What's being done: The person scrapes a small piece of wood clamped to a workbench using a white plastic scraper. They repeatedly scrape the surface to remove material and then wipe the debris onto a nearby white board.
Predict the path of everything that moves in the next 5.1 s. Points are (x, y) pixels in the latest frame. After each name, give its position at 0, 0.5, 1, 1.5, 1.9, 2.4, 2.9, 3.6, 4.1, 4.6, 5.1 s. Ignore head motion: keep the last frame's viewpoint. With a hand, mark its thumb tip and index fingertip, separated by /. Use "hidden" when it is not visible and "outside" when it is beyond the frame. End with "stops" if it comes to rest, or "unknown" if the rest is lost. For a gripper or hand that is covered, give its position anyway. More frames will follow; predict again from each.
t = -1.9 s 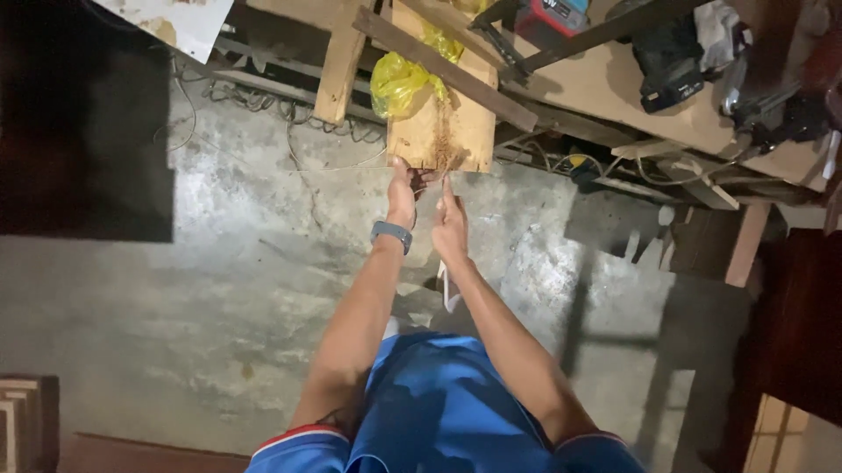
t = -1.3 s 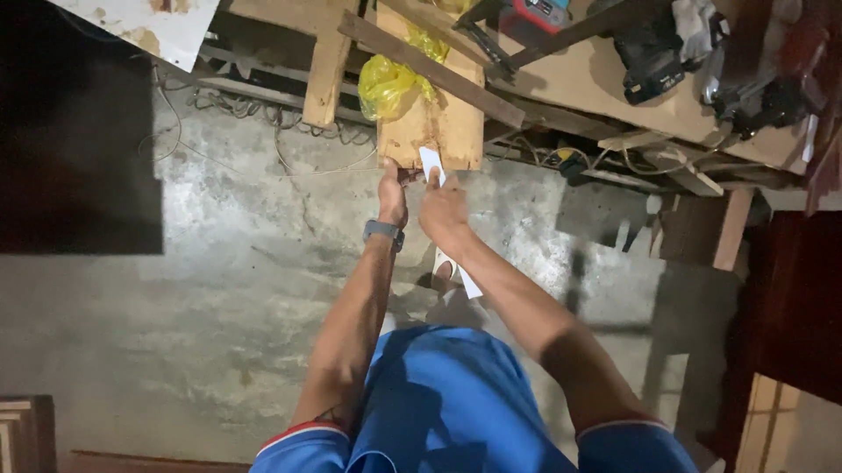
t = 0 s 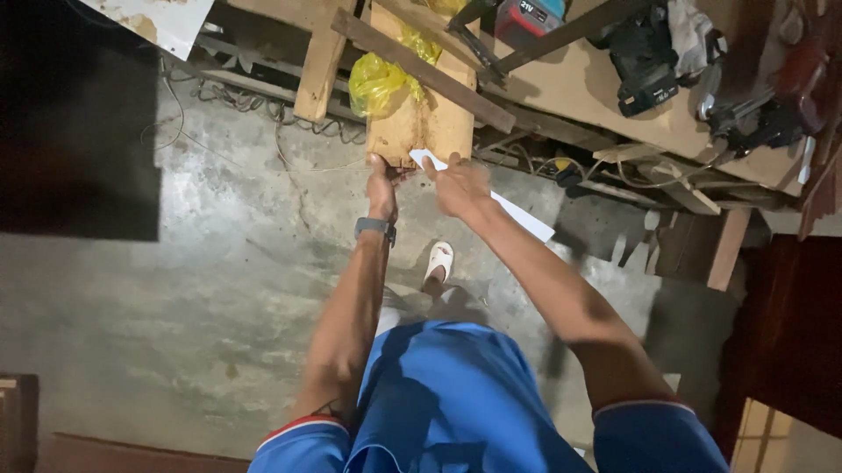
long white plastic scraper strip: (484, 194) (498, 190) (511, 159) (530, 140) (505, 175) (519, 127) (514, 147) (518, 131) (526, 144) (479, 153) (506, 190)
left hand: (372, 151)/(399, 157) (375, 151)/(405, 156) (375, 153)/(403, 157) (373, 165)/(409, 165) (359, 268)/(377, 259) (386, 350)/(399, 339) (375, 192)/(381, 182) (378, 149)/(388, 155) (379, 149)/(383, 155) (379, 150)/(390, 158) (418, 186)/(427, 184)
right hand: (448, 189)/(424, 162) (454, 182)/(440, 166) (456, 178)/(449, 173) (480, 166)/(461, 177) (464, 162)/(452, 169) (472, 161)/(445, 156) (461, 166)/(436, 157) (461, 158)/(444, 149) (463, 160)/(448, 160) (463, 145)/(455, 142) (467, 164)/(456, 164)

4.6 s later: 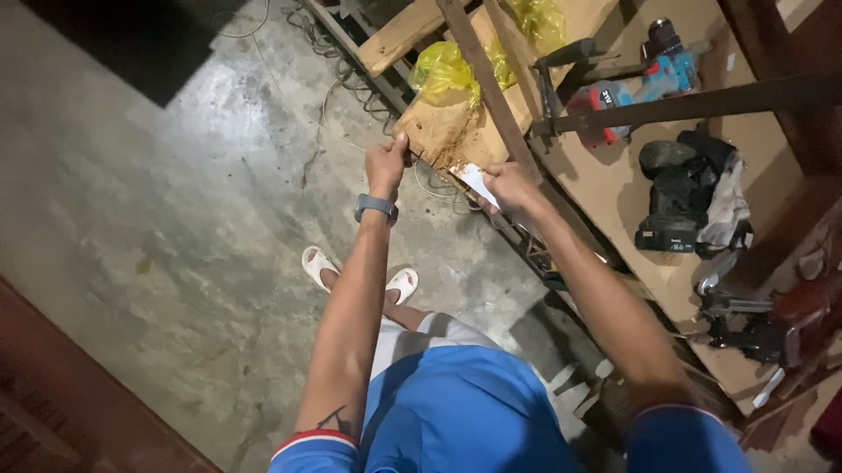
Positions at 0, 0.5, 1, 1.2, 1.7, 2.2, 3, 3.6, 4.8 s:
long white plastic scraper strip: (489, 193) (493, 235) (461, 248) (439, 245) (441, 247) (453, 253) (467, 235) (449, 228) (460, 221)
left hand: (404, 137)/(409, 152) (418, 187)/(426, 192) (451, 184)/(447, 187) (440, 185)/(437, 189) (438, 178)/(432, 182) (431, 179)/(434, 190) (423, 180)/(427, 187) (418, 176)/(413, 180) (423, 174)/(419, 178)
right hand: (479, 176)/(474, 171) (473, 189)/(463, 185) (461, 194)/(453, 200) (440, 221)/(438, 219) (440, 242)/(434, 229) (446, 236)/(439, 241) (470, 221)/(463, 205) (448, 202)/(445, 202) (461, 203)/(451, 209)

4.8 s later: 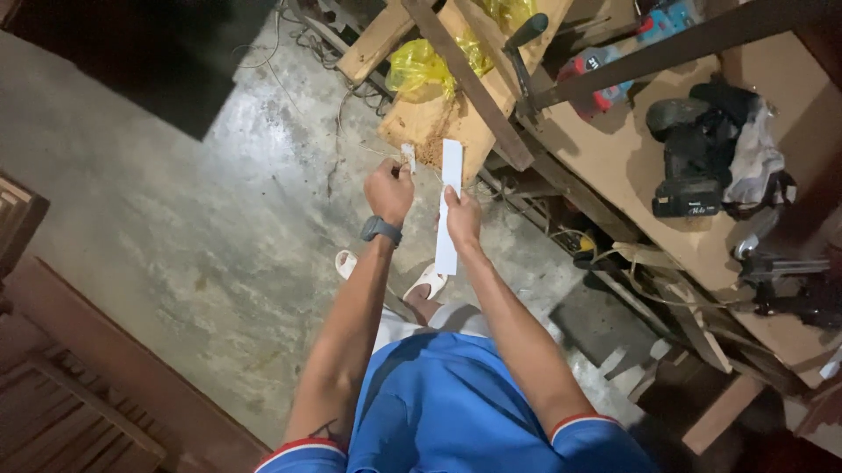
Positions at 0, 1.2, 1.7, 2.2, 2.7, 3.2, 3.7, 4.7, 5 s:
long white plastic scraper strip: (449, 208) (413, 215) (424, 219) (447, 200) (418, 183) (413, 195) (419, 187) (383, 193) (405, 190)
small stained white plastic piece: (408, 156) (395, 155) (422, 147) (418, 147) (415, 146) (416, 145) (402, 132) (359, 131) (359, 142)
left hand: (405, 167)/(403, 171) (387, 162)/(386, 170) (409, 146)/(398, 150) (406, 146)/(394, 152) (400, 148)/(393, 159) (402, 150)/(392, 159) (389, 138)/(380, 142) (348, 142)/(343, 151) (352, 151)/(345, 163)
right hand: (447, 189)/(440, 196) (403, 187)/(407, 198) (414, 199)/(418, 207) (439, 193)/(457, 186) (408, 201)/(427, 179) (410, 166)/(422, 174) (415, 160)/(420, 168) (386, 167)/(376, 182) (407, 167)/(403, 176)

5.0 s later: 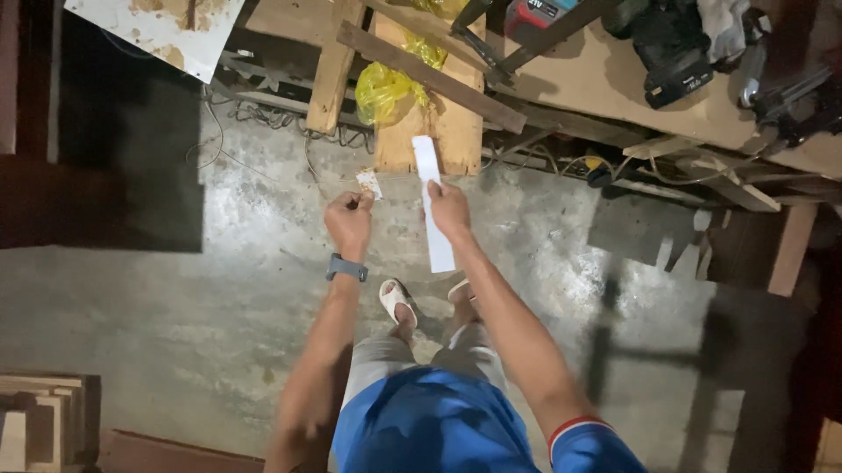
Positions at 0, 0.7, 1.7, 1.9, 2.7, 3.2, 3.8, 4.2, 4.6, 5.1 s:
long white plastic scraper strip: (433, 205) (473, 162) (517, 188) (496, 140) (495, 159) (494, 169) (496, 156) (505, 141) (505, 125) (499, 113)
small stained white plastic piece: (368, 184) (392, 174) (423, 118) (424, 116) (365, 213) (428, 197) (436, 177) (434, 177) (425, 183) (434, 177)
left hand: (365, 196)/(365, 209) (390, 189)/(389, 197) (417, 125)/(418, 137) (421, 126)/(422, 136) (373, 223)/(378, 234) (433, 204)/(436, 220) (441, 188)/(442, 201) (439, 187)/(440, 200) (429, 192)/(432, 203) (438, 185)/(441, 197)
right hand: (426, 184)/(423, 194) (467, 138)/(467, 147) (498, 164)/(501, 171) (499, 148)/(494, 150) (489, 137)/(486, 124) (487, 158)/(490, 168) (468, 153)/(488, 168) (470, 143)/(493, 145) (466, 127)/(489, 122) (463, 111)/(489, 113)

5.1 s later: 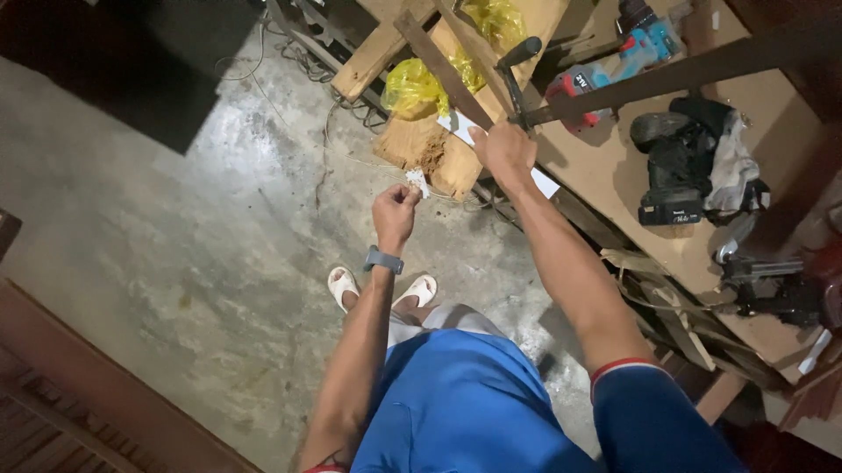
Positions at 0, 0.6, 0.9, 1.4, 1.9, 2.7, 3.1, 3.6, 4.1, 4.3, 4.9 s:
long white plastic scraper strip: (499, 154) (421, 179) (322, 84) outside outside outside outside outside outside outside outside
small stained white plastic piece: (417, 181) (336, 147) (230, 50) outside outside outside outside outside outside outside outside
left hand: (417, 190)/(414, 202) (336, 156)/(341, 173) (226, 60)/(231, 74) outside outside outside outside outside outside outside outside
right hand: (467, 134)/(490, 149) (403, 169)/(403, 161) (311, 67)/(312, 64) outside outside outside outside outside outside outside outside

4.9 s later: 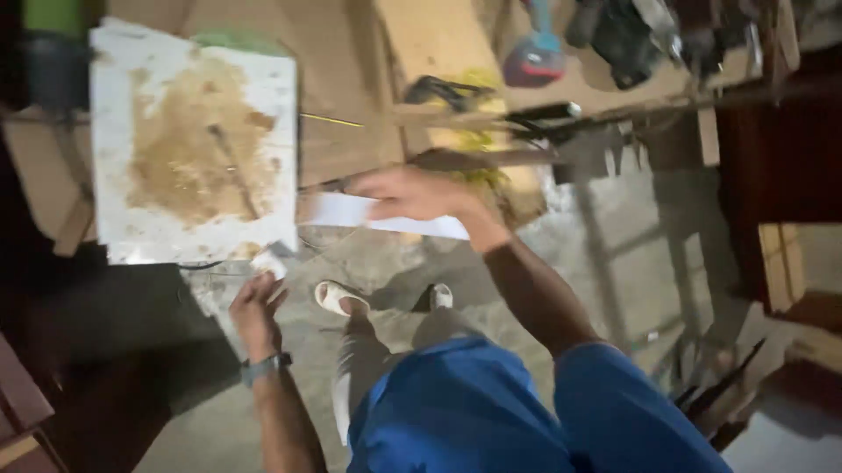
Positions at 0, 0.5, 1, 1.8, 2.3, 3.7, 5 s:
long white plastic scraper strip: (388, 215) (588, 198) (572, 185) (567, 187) (579, 181) (585, 189) (585, 191)
small stained white plastic piece: (268, 264) (398, 325) (444, 383) (460, 377) (469, 383) (460, 368) (520, 244)
left hand: (271, 279)/(271, 284) (402, 336)/(410, 343) (450, 391)/(449, 390) (465, 386)/(465, 384) (474, 390)/(479, 396) (469, 375)/(463, 370) (518, 255)/(522, 264)
right hand: (370, 206)/(349, 192) (596, 197)/(580, 187) (571, 188)/(540, 173) (557, 196)/(538, 183) (567, 189)/(544, 185) (574, 195)/(560, 190) (574, 203)/(555, 209)

